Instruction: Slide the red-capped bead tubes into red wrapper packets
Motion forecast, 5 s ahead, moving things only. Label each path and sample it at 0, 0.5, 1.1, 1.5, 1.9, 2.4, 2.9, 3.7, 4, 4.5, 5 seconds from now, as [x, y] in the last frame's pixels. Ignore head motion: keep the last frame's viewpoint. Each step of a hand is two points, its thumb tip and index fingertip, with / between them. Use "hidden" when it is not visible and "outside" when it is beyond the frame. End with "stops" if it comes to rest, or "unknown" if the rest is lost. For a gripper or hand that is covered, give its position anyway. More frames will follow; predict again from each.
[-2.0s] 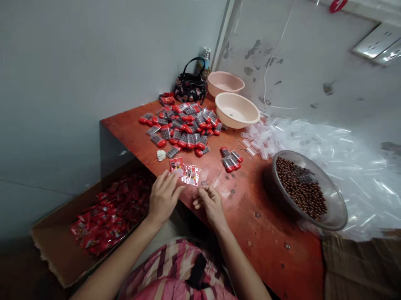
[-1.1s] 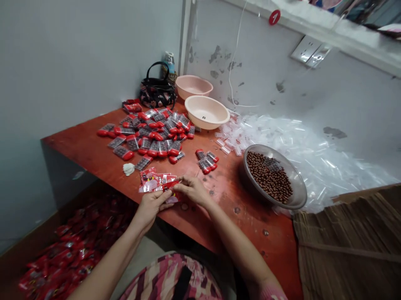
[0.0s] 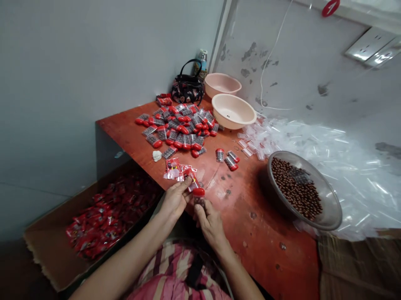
red wrapper packet: [192, 182] [196, 183] [198, 184] [197, 184] [193, 185] [179, 195] hidden hidden hidden hidden hidden
red wrapper packet: hidden hidden hidden hidden hidden [188, 176] [188, 176] [195, 179] [192, 183] [184, 180] [193, 179]
red-capped bead tube: [199, 196] [199, 196] [200, 196] [199, 193] [194, 193] [183, 197] hidden hidden hidden hidden hidden
red-capped bead tube: [220, 155] [220, 155] [220, 155] [220, 155] [220, 155] [220, 155] [220, 155] [220, 155] [220, 155] [213, 162] [202, 194]
left hand: [191, 179]/[190, 181] [197, 184]/[197, 187] [201, 193]/[200, 197] [200, 193]/[202, 199] [198, 194]/[199, 196] [189, 207]/[188, 215] [181, 191]/[180, 178] [194, 185]/[194, 178] [193, 184]/[190, 190] [185, 180]/[184, 184] [193, 178]/[193, 180]
right hand: [198, 206]/[195, 209] [199, 206]/[196, 210] [201, 203]/[199, 211] [199, 200]/[199, 211] [200, 203]/[196, 205] [188, 200]/[188, 208] [194, 196]/[195, 203] [200, 177]/[204, 170] [209, 162]/[211, 164] [214, 167]/[216, 168] [202, 204]/[205, 202]

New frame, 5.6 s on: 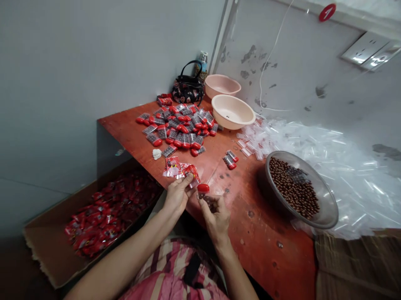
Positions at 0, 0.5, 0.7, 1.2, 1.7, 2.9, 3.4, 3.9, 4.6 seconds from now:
red wrapper packet: [192, 178] [198, 179] [199, 178] [200, 181] [200, 186] hidden hidden hidden hidden
red wrapper packet: hidden hidden hidden hidden hidden [188, 173] [194, 175] [191, 183] [188, 177]
red-capped bead tube: [229, 163] [229, 163] [229, 163] [229, 163] [229, 163] [229, 163] [229, 163] [229, 163] [221, 166]
left hand: [193, 176]/[192, 178] [197, 179]/[197, 181] [202, 183]/[201, 183] [204, 189]/[203, 190] [202, 194]/[201, 201] [188, 178]/[191, 170] [191, 182]/[192, 171] [194, 185]/[191, 189] [190, 179]/[190, 179]
right hand: [202, 202]/[206, 199] [201, 200]/[205, 199] [202, 199]/[206, 198] [202, 199]/[206, 198] [202, 199]/[206, 198] [198, 192]/[198, 196] [200, 173]/[202, 167] [216, 164]/[212, 159] [226, 169]/[222, 166]

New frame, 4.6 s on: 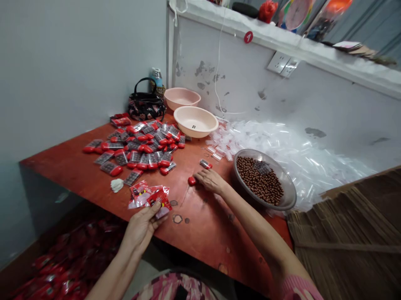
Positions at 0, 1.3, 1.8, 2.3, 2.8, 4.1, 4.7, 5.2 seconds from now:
red wrapper packet: [160, 203] [173, 201] [177, 204] [165, 212] [165, 212] [154, 227] hidden hidden
red wrapper packet: hidden hidden hidden hidden hidden [159, 197] [159, 197] [169, 200]
red-capped bead tube: [195, 179] [180, 214] [182, 215] [169, 223] [168, 223] [157, 230] hidden hidden
left hand: [160, 206]/[161, 206] [176, 208]/[177, 212] [181, 214]/[180, 221] [170, 221]/[173, 228] [167, 223]/[171, 225] [161, 237]/[163, 243] [162, 206]/[162, 194] [166, 210]/[169, 198]
right hand: [200, 181]/[195, 179] [186, 224]/[181, 217] [188, 224]/[182, 218] [180, 227]/[174, 226] [178, 228]/[175, 230] [165, 234]/[170, 232] [173, 227]/[173, 231] [175, 198]/[179, 189]

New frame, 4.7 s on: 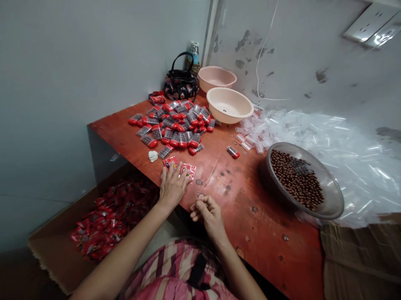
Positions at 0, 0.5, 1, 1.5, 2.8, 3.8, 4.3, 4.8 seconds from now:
red wrapper packet: [189, 171] [197, 176] [183, 178] [183, 182] [178, 182] [193, 181] stops
red-capped bead tube: [233, 152] [233, 152] [233, 152] [230, 150] [221, 170] [199, 197] [198, 195] [195, 192]
left hand: [190, 180]/[190, 170] [193, 184]/[197, 175] [178, 182]/[179, 186] [183, 183]/[178, 189] [178, 180]/[179, 184] [198, 187]/[197, 187] stops
right hand: [199, 200]/[199, 204] [203, 176]/[206, 169] [189, 173]/[194, 165] [228, 150]/[231, 147] [223, 179]/[223, 178] [198, 206]/[201, 205] [200, 203]/[201, 201] [198, 201]/[199, 201]

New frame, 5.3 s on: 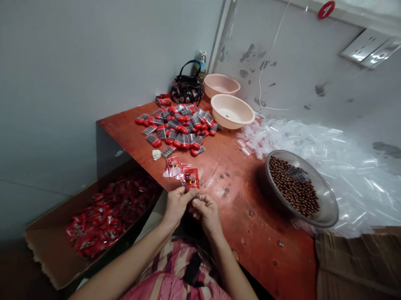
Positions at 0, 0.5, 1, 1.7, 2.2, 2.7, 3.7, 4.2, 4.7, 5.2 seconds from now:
red wrapper packet: hidden hidden hidden [189, 184] [190, 182] [185, 177] [183, 176] [194, 172] [195, 175] [190, 173]
left hand: [196, 191]/[195, 195] [193, 189]/[195, 192] [193, 195]/[193, 201] [150, 191]/[157, 188] [189, 188]/[193, 181] [186, 183]/[187, 187] [182, 171]/[181, 171] [196, 177]/[195, 178] [198, 184]/[199, 188] [193, 179]/[195, 181]
right hand: [195, 200]/[196, 202] [194, 202]/[195, 203] [194, 204]/[198, 198] [197, 194]/[195, 195] [204, 186]/[201, 185] [195, 173]/[196, 169] [197, 191]/[193, 192] [199, 190]/[196, 191] [200, 190]/[197, 193] [199, 193]/[199, 189]

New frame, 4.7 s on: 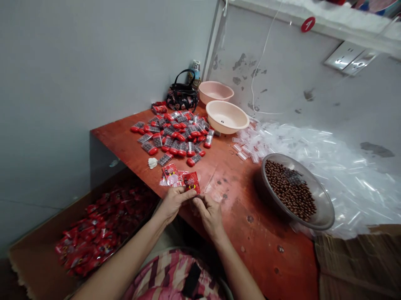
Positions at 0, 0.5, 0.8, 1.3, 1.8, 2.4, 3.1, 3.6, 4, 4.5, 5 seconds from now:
red wrapper packet: [192, 183] [187, 181] [181, 181] [180, 185] [181, 192] [151, 200] hidden hidden hidden hidden hidden
red wrapper packet: hidden hidden hidden hidden hidden [184, 184] [184, 184] [187, 188] [180, 192] [172, 183] [180, 182]
red-capped bead tube: [195, 194] [192, 195] [187, 197] [183, 198] [183, 197] [155, 202] hidden hidden hidden hidden hidden
red-capped bead tube: [194, 159] [194, 159] [194, 159] [194, 159] [194, 159] [194, 159] [194, 159] [194, 159] [192, 159] [195, 166] [189, 195]
left hand: [195, 193]/[196, 196] [190, 188]/[192, 190] [184, 188]/[187, 191] [183, 190]/[182, 195] [186, 202]/[188, 208] [163, 207]/[169, 206] [187, 194]/[190, 185] [185, 196]/[184, 184] [180, 192]/[181, 197] [171, 183]/[171, 186] [178, 182]/[177, 181]
right hand: [197, 199]/[195, 202] [197, 202]/[197, 198] [193, 202]/[193, 199] [188, 207]/[190, 206] [190, 201]/[193, 203] [162, 209]/[170, 204] [196, 195]/[197, 200] [192, 184]/[195, 177] [196, 161]/[194, 159] [200, 171]/[196, 172] [194, 202]/[190, 197]

